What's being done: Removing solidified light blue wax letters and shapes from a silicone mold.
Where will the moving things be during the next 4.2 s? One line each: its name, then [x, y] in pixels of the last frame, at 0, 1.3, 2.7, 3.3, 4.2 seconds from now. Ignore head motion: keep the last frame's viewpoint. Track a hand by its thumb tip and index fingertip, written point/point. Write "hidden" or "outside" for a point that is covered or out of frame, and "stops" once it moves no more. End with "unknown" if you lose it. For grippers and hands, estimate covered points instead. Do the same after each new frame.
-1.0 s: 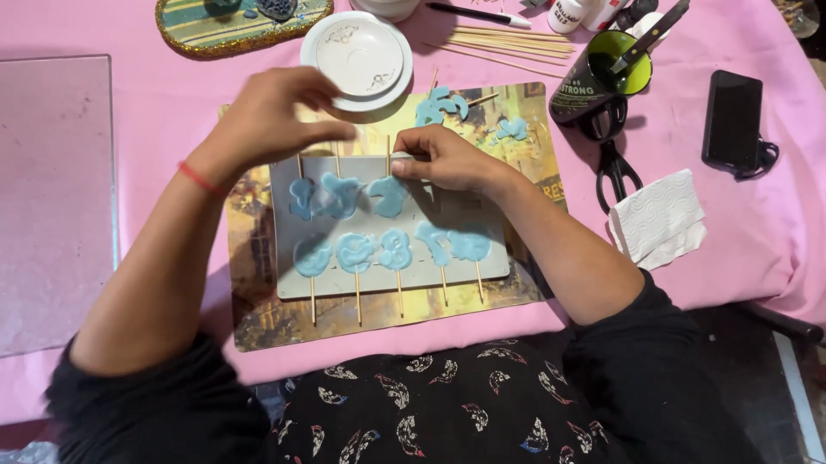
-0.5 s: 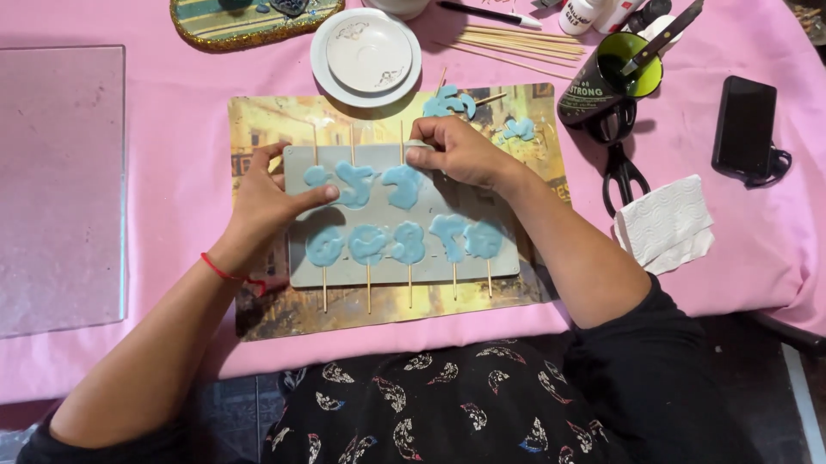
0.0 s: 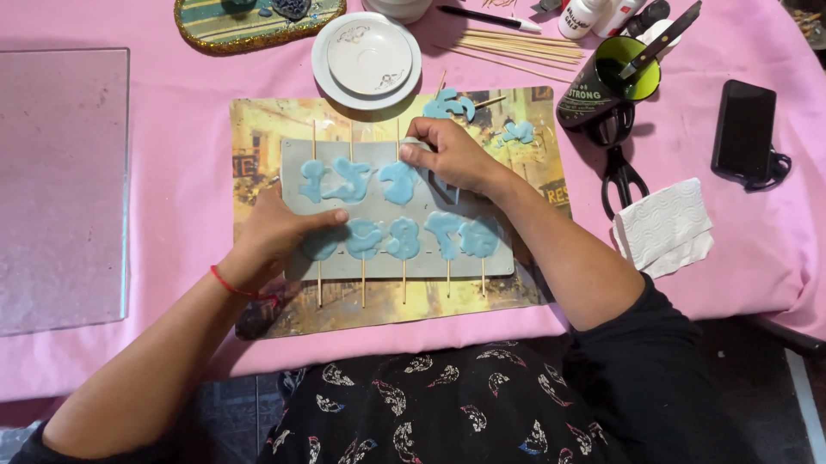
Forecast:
left hand: [363, 218]/[332, 196] [357, 170]/[332, 115] [381, 211]/[384, 187] [375, 212]/[364, 182] [382, 212]/[372, 186]
right hand: [399, 152]/[407, 153] [394, 166]/[401, 164] [407, 182]/[403, 172] [407, 180]/[399, 171] [412, 175]/[399, 169]

